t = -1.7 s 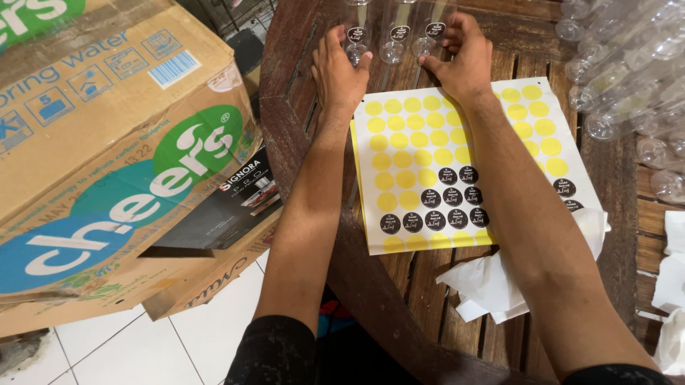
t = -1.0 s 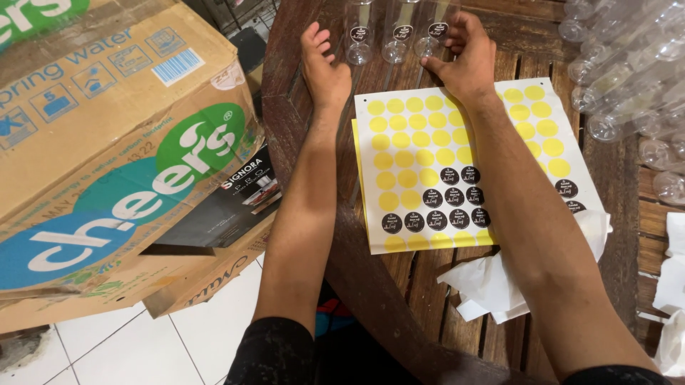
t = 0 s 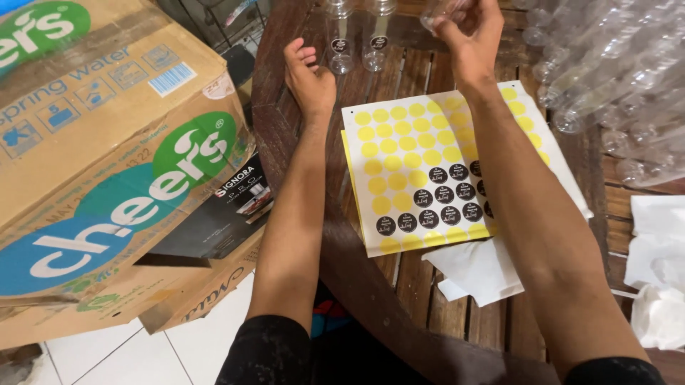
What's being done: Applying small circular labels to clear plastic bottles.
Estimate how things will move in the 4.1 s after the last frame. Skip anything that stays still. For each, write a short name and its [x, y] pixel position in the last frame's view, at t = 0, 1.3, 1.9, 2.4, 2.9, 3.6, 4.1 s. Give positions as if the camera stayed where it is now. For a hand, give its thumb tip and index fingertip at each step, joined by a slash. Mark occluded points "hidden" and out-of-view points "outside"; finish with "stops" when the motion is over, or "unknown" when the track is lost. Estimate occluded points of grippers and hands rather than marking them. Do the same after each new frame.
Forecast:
clear plastic bottle: [445, 9] [397, 83] [394, 85] [396, 89] [395, 89] [396, 90] [412, 93]
round black label: hidden [398, 96] [396, 100] [396, 105] [397, 106] [398, 105] [411, 110]
left hand: [316, 73]/[302, 41] [368, 70]/[413, 74] [364, 74]/[384, 70] [373, 77]/[408, 79] [370, 79]/[405, 80] [384, 82]/[408, 80] [401, 89]/[409, 84]
right hand: [436, 18]/[453, 12] [420, 115]/[419, 113] [424, 109]/[445, 102] [419, 129]/[451, 108] [419, 121]/[443, 107] [413, 105]/[428, 101] [417, 93]/[439, 57]

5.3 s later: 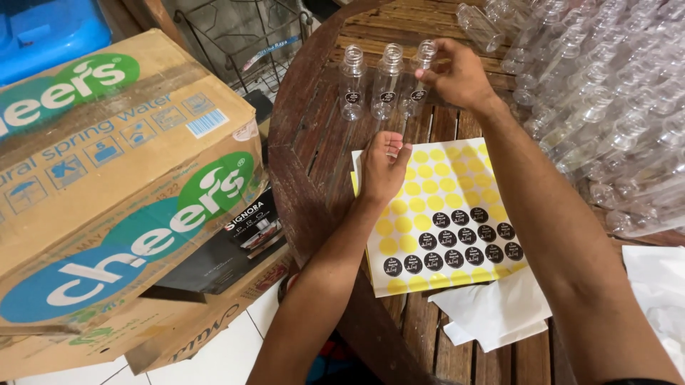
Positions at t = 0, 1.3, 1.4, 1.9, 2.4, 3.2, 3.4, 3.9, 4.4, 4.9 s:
clear plastic bottle: [418, 82] [436, 101] [423, 132] [405, 141] [406, 142] [417, 147] [416, 146] [418, 146] [415, 146] [412, 147]
round black label: [418, 94] [434, 117] [426, 149] [410, 153] [411, 156] [423, 163] stops
left hand: [407, 145]/[400, 140] [393, 132]/[384, 118] [390, 131]/[404, 118] [393, 130]/[409, 128] [395, 131]/[412, 130] [398, 138]/[428, 134] [397, 136]/[425, 135] [401, 138]/[426, 135] [400, 136]/[423, 135] [398, 135]/[419, 134]
right hand: [416, 74]/[426, 48] [438, 85]/[440, 79] [436, 121]/[427, 112] [413, 161]/[414, 132] [410, 160]/[409, 128] [429, 177]/[438, 132] [426, 170]/[432, 138] [434, 156]/[438, 128] [429, 153]/[430, 134] [435, 153]/[428, 137]

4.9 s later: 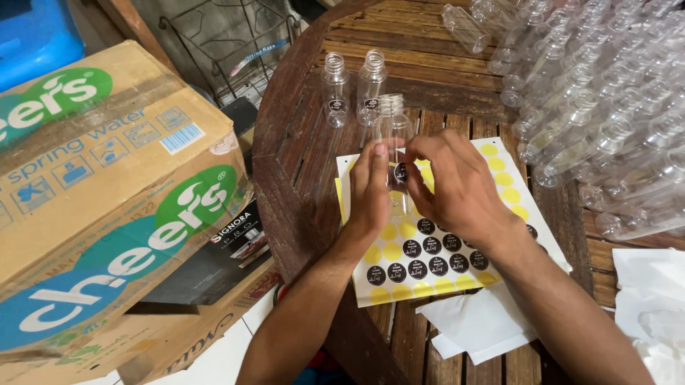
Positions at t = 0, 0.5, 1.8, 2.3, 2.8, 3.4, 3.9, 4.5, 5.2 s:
left hand: [379, 145]/[401, 142] [381, 145]/[410, 141] [376, 144]/[404, 143] [379, 143]/[404, 142] [376, 144]/[404, 146] [386, 149]/[417, 149] [382, 145]/[413, 148] [372, 139]/[407, 143] [370, 140]/[405, 146]
right hand: [416, 163]/[406, 149] [418, 157]/[401, 137] [408, 166]/[405, 157] [408, 164]/[410, 166] [408, 165]/[415, 163] [418, 165]/[420, 161] [421, 168]/[418, 166] [420, 171]/[410, 182] [423, 176]/[407, 188]

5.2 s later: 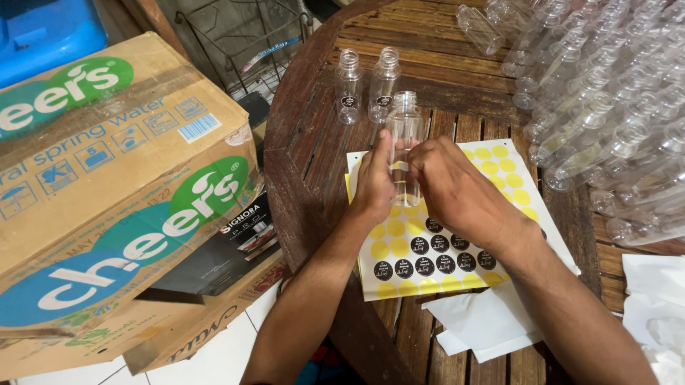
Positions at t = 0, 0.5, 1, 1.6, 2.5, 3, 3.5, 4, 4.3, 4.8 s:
clear plastic bottle: [405, 150] [403, 148] [402, 147] [414, 153] [426, 163] stops
round black label: hidden hidden [401, 172] [438, 181] [437, 183] [430, 181] stops
left hand: [382, 135]/[416, 142] [379, 132]/[412, 143] [378, 130]/[411, 141] [392, 140]/[429, 149] [427, 173]/[435, 157] [437, 185]/[440, 159] [433, 187]/[438, 160] stops
right hand: [433, 172]/[418, 182] [433, 176]/[413, 187] [432, 178]/[413, 189] [458, 179]/[460, 165] [445, 177]/[459, 156] [441, 176]/[460, 154] [439, 176]/[463, 151] stops

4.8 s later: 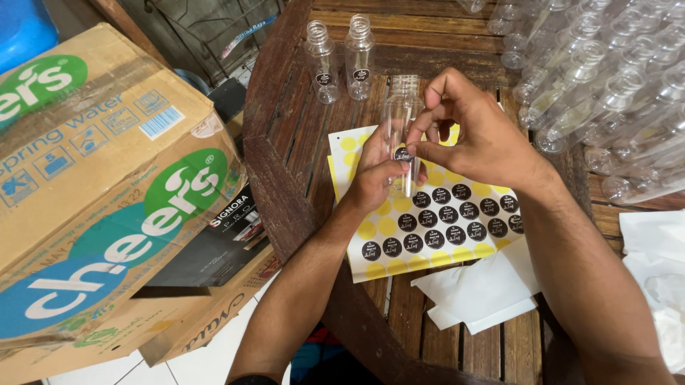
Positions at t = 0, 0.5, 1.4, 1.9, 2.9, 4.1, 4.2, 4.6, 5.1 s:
round black label: [404, 155] [406, 153] [406, 151] [405, 150] [402, 146] [396, 141] stops
left hand: [409, 166]/[413, 134] [410, 164]/[414, 134] [407, 162]/[410, 136] [408, 162]/[409, 136] [405, 161]/[411, 135] [386, 128]/[408, 122] [384, 127]/[408, 122] [367, 123]/[409, 121] [365, 123]/[403, 121]
right hand: [411, 148]/[435, 117] [412, 146]/[433, 116] [418, 141]/[430, 119] [414, 139]/[429, 119] [409, 133]/[433, 110] [399, 162]/[418, 114] [401, 166]/[419, 113] [398, 165]/[415, 114] [390, 171]/[412, 118]

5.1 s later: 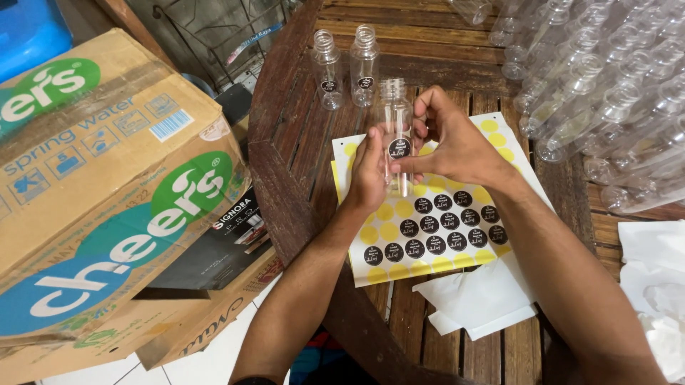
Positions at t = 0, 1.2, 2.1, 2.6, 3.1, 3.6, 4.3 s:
clear plastic bottle: [397, 138] [397, 140] [398, 129] [412, 61] [396, 66] stops
round black label: [399, 149] [396, 155] [399, 148] [409, 76] [397, 79] [396, 81] [402, 78]
left hand: [369, 129]/[406, 128] [369, 131]/[408, 129] [383, 126]/[394, 127] [387, 130]/[383, 128] [394, 137]/[381, 130] stops
right hand: [393, 176]/[415, 125] [395, 158]/[412, 120] [395, 140]/[401, 109] [410, 69]/[413, 44] [394, 93]/[399, 52] [388, 105]/[398, 66] [393, 100]/[399, 69]

